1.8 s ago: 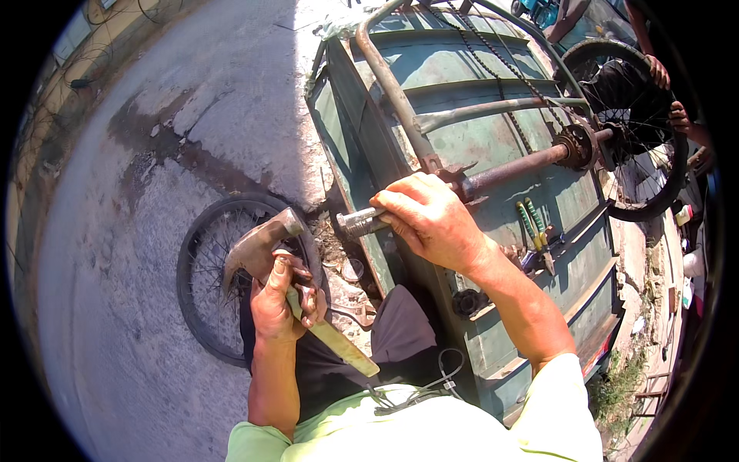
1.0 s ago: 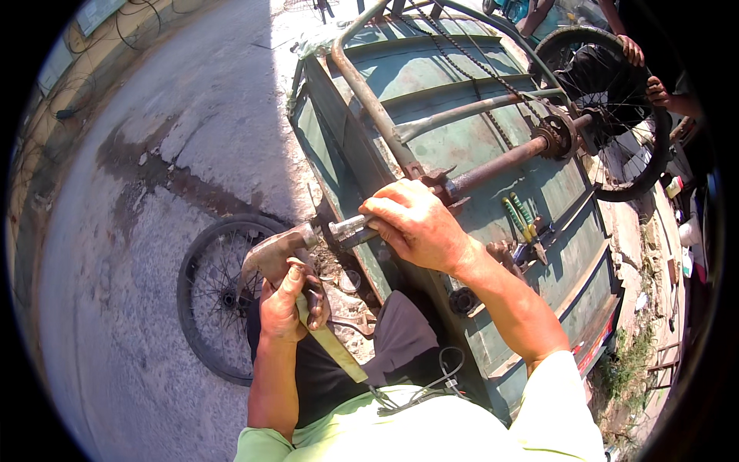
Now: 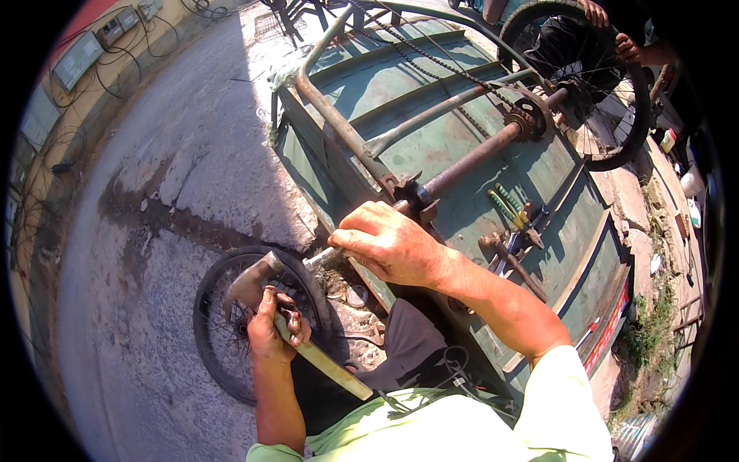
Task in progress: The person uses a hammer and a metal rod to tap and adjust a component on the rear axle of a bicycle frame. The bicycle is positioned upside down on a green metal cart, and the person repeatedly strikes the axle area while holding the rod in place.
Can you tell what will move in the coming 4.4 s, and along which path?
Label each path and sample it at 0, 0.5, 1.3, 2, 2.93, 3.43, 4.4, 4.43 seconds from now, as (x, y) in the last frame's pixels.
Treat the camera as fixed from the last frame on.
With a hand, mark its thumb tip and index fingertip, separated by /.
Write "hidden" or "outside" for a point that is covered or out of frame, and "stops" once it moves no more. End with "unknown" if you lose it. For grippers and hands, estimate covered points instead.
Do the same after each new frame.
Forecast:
claw hammer with yellowish wooden handle: (289, 330) (316, 317) (236, 312) (282, 302) (350, 242) (302, 208) (296, 216) (303, 215)
metal rod (long bolt punch): (342, 248) (346, 230) (549, 243) (556, 270) stops
left hand: (262, 288)/(282, 297) (289, 270)/(313, 284) (243, 276)/(239, 267) (321, 314)/(309, 294) (417, 290)/(399, 261) (360, 174)/(343, 191) (358, 161)/(341, 192) (374, 180)/(356, 199)
right hand: (351, 253)/(337, 237) (357, 234)/(347, 220) (554, 231)/(550, 224) (564, 270)/(566, 265) stops

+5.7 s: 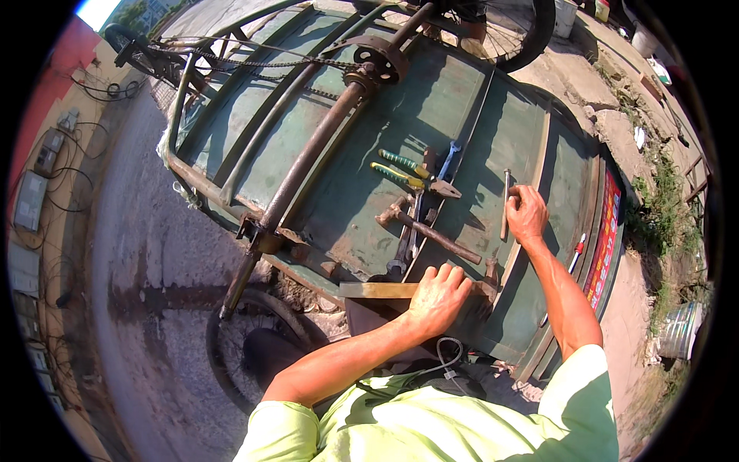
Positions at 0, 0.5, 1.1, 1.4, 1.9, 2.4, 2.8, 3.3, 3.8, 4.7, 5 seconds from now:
small dark bolt: hidden hidden hidden (447, 206) (233, 221) (242, 219) (244, 220) (250, 220) (250, 220) (251, 225) hidden
left hand: (460, 299)/(462, 287) (443, 166)/(436, 156) (469, 156)/(458, 146) (428, 224)/(429, 195) (219, 226)/(223, 214) (232, 225)/(238, 211) (234, 225)/(243, 211) (242, 223)/(247, 207) (242, 223)/(243, 210) (245, 234)/(247, 219) (260, 253)/(244, 220)

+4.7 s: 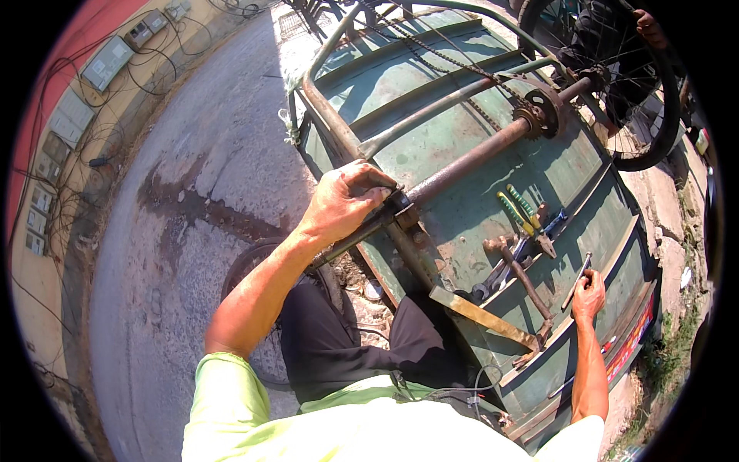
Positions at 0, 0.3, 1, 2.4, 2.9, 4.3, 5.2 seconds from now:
left hand: (384, 196)/(391, 183) (391, 220)/(390, 183) (395, 217)/(392, 184) (404, 222)/(400, 187) stops
right hand: (585, 279)/(587, 274) (585, 281)/(587, 276) (556, 236)/(561, 227) (420, 234)/(430, 221) (418, 229)/(432, 218) (420, 231)/(430, 217) (425, 211)/(424, 227)

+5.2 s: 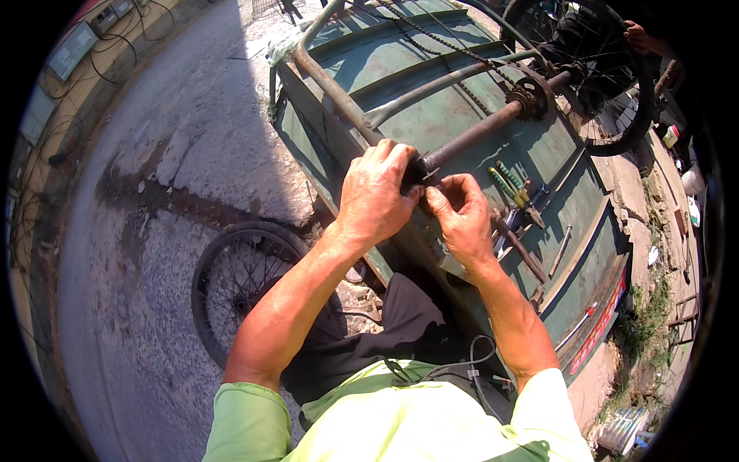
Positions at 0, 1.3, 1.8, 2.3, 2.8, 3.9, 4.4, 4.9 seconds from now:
left hand: (416, 189)/(413, 155) (415, 189)/(413, 154) (414, 190)/(415, 153) (410, 192)/(414, 152) (408, 192)/(414, 151) (399, 191)/(406, 151) stops
right hand: (441, 178)/(436, 196) (437, 181)/(433, 194) (436, 179)/(432, 193) (437, 180)/(435, 193) (432, 181)/(436, 190) (432, 175)/(415, 191) (446, 168)/(412, 196) (536, 194)/(435, 209)

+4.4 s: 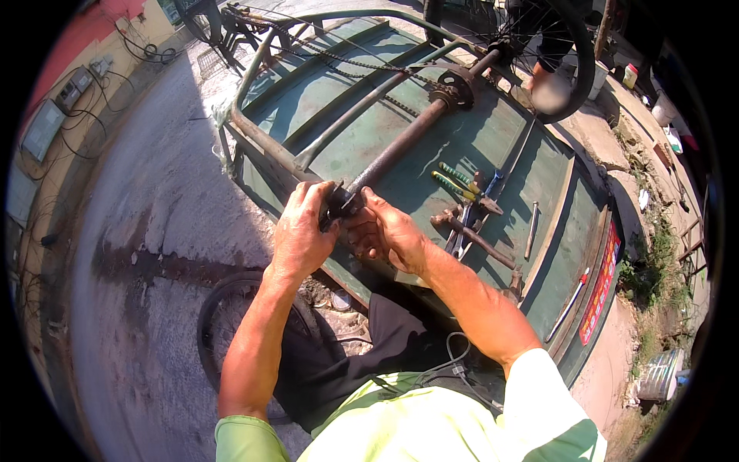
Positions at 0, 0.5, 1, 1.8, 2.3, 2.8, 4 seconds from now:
right hand: (370, 190)/(347, 223) (456, 189)/(363, 231) (528, 190)/(406, 176) (542, 150)/(472, 137) (574, 145)/(526, 138) (573, 158)/(531, 152) (354, 218)/(362, 204)

